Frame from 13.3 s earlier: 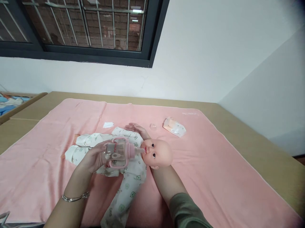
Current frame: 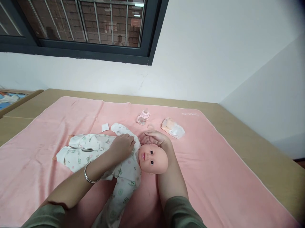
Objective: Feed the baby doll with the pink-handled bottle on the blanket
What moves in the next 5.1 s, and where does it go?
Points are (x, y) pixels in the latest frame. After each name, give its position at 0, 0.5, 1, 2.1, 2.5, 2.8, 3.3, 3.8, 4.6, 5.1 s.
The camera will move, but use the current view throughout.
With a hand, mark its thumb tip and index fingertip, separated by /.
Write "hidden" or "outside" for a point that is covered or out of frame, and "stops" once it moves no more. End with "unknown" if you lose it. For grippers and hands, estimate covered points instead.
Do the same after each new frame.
baby doll in white printed onesie: (122, 158) (120, 158) (117, 157) (115, 159) (115, 157) stops
left hand: (132, 141)/(132, 145) (123, 144)/(128, 146) (106, 151)/(113, 153) outside/(121, 196) (116, 208)/(122, 204) (117, 201)/(127, 202) (118, 199)/(125, 204) (122, 200)/(127, 203) (122, 200)/(126, 201) unknown

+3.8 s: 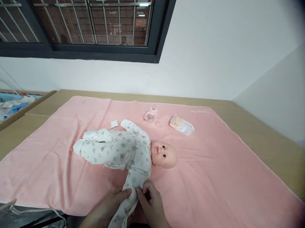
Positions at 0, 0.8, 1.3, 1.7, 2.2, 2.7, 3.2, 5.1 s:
right hand: (140, 187)/(143, 196) (139, 187)/(144, 197) (138, 186)/(144, 197) (139, 186)/(143, 197) (138, 187)/(142, 198) (138, 188)/(142, 198) (138, 188)/(143, 197) (187, 170)/(184, 176)

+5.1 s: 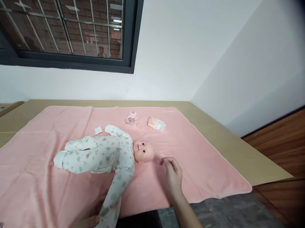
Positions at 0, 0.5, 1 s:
right hand: (163, 159)/(162, 165) (151, 145)/(147, 145) (150, 144)/(143, 142)

